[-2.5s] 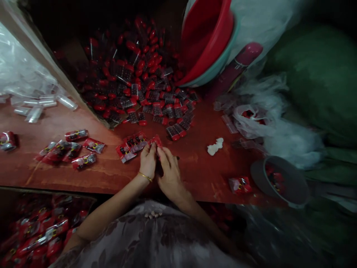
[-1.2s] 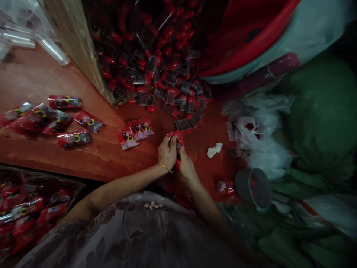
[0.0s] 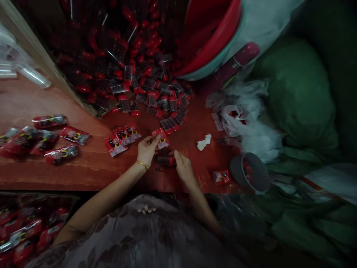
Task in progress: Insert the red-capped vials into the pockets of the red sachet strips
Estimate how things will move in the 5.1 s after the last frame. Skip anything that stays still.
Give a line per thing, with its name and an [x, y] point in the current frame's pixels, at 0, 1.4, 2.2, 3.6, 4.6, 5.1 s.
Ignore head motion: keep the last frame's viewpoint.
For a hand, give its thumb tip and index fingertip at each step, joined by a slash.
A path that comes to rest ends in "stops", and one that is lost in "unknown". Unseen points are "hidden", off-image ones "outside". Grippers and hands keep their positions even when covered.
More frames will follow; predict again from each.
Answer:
red printed sachet sleeve: [161, 138] [159, 139] [161, 141] [167, 146] [175, 176] [176, 178]
red-capped vial: [166, 160] [164, 155] hidden [176, 154] [181, 177] [181, 186]
left hand: [161, 134]/[157, 141] [157, 140]/[161, 143] [158, 141]/[162, 144] [167, 144]/[165, 147] unknown
right hand: [177, 152]/[168, 155] [165, 141]/[162, 152] [167, 148]/[165, 151] [165, 157]/[171, 154] [183, 156]/[164, 166] [185, 167]/[170, 160]

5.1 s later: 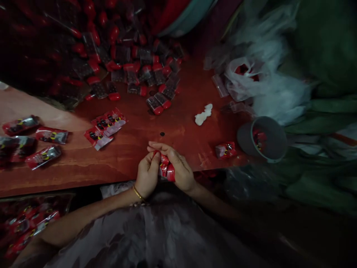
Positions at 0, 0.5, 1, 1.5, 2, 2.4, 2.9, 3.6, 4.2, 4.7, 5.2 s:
red printed sachet sleeve: [163, 164] [166, 171] [157, 144] [145, 136] [141, 138] [141, 137] [140, 136] [139, 134] [142, 126] [139, 127] [139, 122]
red-capped vial: [169, 171] [170, 177] [166, 153] [168, 146] [164, 145] [164, 146] [155, 147] [154, 142] [154, 139] [153, 138] [152, 134]
left hand: [164, 153]/[164, 162] [166, 163]/[167, 171] [156, 138]/[160, 145] [144, 132]/[146, 134] [142, 133]/[139, 138] [140, 130]/[138, 137] [140, 128]/[139, 135] [148, 135]/[144, 136] [152, 136]/[152, 135] [151, 135]/[150, 133] [147, 133]/[154, 138]
right hand: [171, 150]/[154, 145] [171, 158]/[158, 155] [187, 147]/[167, 138] [170, 145]/[167, 140] [159, 150]/[158, 147] [165, 148]/[160, 146] [159, 153]/[155, 135] [156, 148]/[154, 131] [154, 147]/[154, 132] [151, 142]/[153, 131] [156, 143]/[152, 142]

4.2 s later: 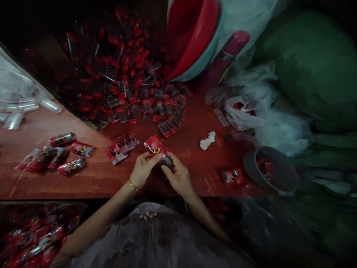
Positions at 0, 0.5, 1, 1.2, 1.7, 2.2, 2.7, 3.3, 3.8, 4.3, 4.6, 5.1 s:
red printed sachet sleeve: [155, 147] [152, 147] [152, 143] [153, 144] [152, 152] [78, 145] [82, 149] stops
red-capped vial: [165, 159] [164, 158] [163, 154] [162, 154] [160, 156] [74, 148] hidden hidden hidden hidden hidden hidden
red printed sachet sleeve: hidden hidden hidden hidden hidden hidden [130, 144] [130, 144] [134, 144] [134, 139] [147, 143] [148, 154]
red-capped vial: hidden hidden [164, 131] [164, 131] [164, 131] [164, 131] [158, 133] [162, 144] [164, 144] stops
left hand: [164, 156]/[163, 156] [163, 155]/[161, 154] [160, 153]/[165, 158] [159, 152]/[164, 157] [161, 153]/[164, 153] [89, 145]/[87, 144] [113, 141]/[112, 135] [135, 145]/[135, 139] [134, 135]/[134, 131] [139, 134]/[140, 131] [149, 143]/[147, 132] [148, 152]/[144, 151]
right hand: [164, 166]/[164, 152] [162, 161]/[163, 152] [167, 162]/[163, 162] [166, 162]/[163, 161] [161, 162]/[161, 164] [156, 158]/[155, 156] [162, 140]/[157, 134] [165, 153]/[161, 150] [161, 152]/[156, 150] [156, 150]/[151, 147] [153, 144]/[147, 148] [154, 150]/[150, 151]

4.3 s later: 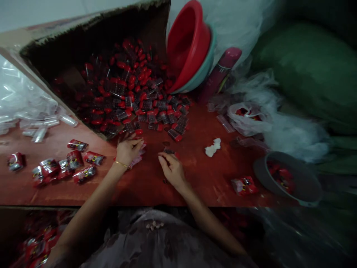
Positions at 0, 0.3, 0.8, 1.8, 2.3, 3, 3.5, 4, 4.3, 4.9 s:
red printed sachet sleeve: [141, 147] [152, 150] [152, 161] [153, 160] [158, 164] [158, 165] [157, 162] [152, 162] [150, 160] [110, 153]
red-capped vial: [169, 153] [169, 153] [169, 153] [179, 163] [172, 177] [171, 181] [170, 174] [164, 170] [161, 169] hidden
left hand: [144, 143]/[146, 140] [154, 151]/[152, 140] [154, 159]/[150, 159] [155, 157]/[153, 161] [160, 160]/[159, 166] [160, 160]/[160, 162] [166, 166]/[163, 164] [165, 163]/[165, 163] [161, 163]/[165, 161] [88, 149]/[97, 146]
right hand: [161, 157]/[156, 154] [158, 152]/[153, 156] [159, 157]/[156, 159] [181, 168]/[180, 163] [180, 179]/[176, 179] [178, 181]/[174, 183] [175, 173]/[170, 173] [166, 173]/[163, 170] [162, 173]/[159, 170] [169, 140]/[169, 132]

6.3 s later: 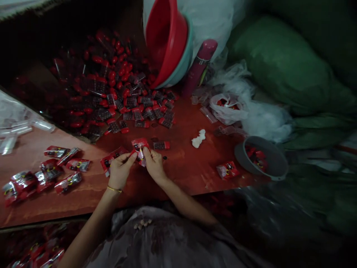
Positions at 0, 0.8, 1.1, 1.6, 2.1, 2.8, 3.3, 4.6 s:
red printed sachet sleeve: [141, 148] [144, 147] [138, 151] [137, 154] [138, 154] [139, 154] [140, 150] [78, 157]
red-capped vial: [161, 145] [161, 145] [161, 145] [161, 145] [161, 157] [157, 164] [154, 159] hidden
left hand: [137, 154]/[136, 152] [141, 153]/[142, 155] [140, 149]/[138, 149] [139, 150]/[136, 153] [139, 149]/[139, 155] [148, 156]/[147, 158] [151, 156]/[152, 157] [85, 152]/[92, 150]
right hand: [144, 148]/[144, 159] [151, 147]/[149, 157] [147, 148]/[147, 148] [169, 161]/[174, 151] [164, 161]/[165, 158] [163, 165]/[162, 165] [155, 162]/[155, 163] [154, 131]/[158, 126]

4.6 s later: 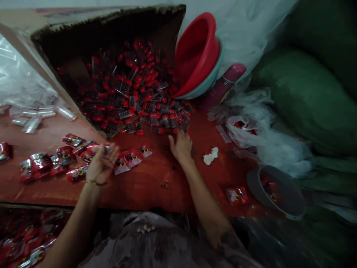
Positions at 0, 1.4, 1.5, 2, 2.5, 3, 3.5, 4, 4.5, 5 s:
red printed sachet sleeve: [98, 150] [82, 148] stops
red printed sachet sleeve: [145, 150] [158, 158] [158, 160] [148, 158] [152, 161] [152, 163] [154, 166] [153, 163] stops
red-capped vial: [178, 132] [174, 158] [174, 158] [170, 156] [170, 176] [163, 178] [164, 178] [163, 176] stops
left hand: [101, 146]/[109, 145] [159, 158]/[157, 157] [159, 159]/[156, 158] [147, 154]/[145, 155] [151, 156]/[150, 158] [152, 158]/[151, 160] [152, 157]/[152, 161] [153, 158]/[152, 161] [161, 165]/[156, 165] [164, 168]/[160, 166]
right hand: [169, 139]/[172, 134] [165, 156]/[162, 161] [164, 158]/[160, 164] [171, 161]/[173, 151] [178, 173]/[170, 176] [170, 176]/[164, 179] [171, 175]/[165, 179] [171, 176]/[165, 177] [171, 176]/[164, 174] [169, 173]/[164, 170]

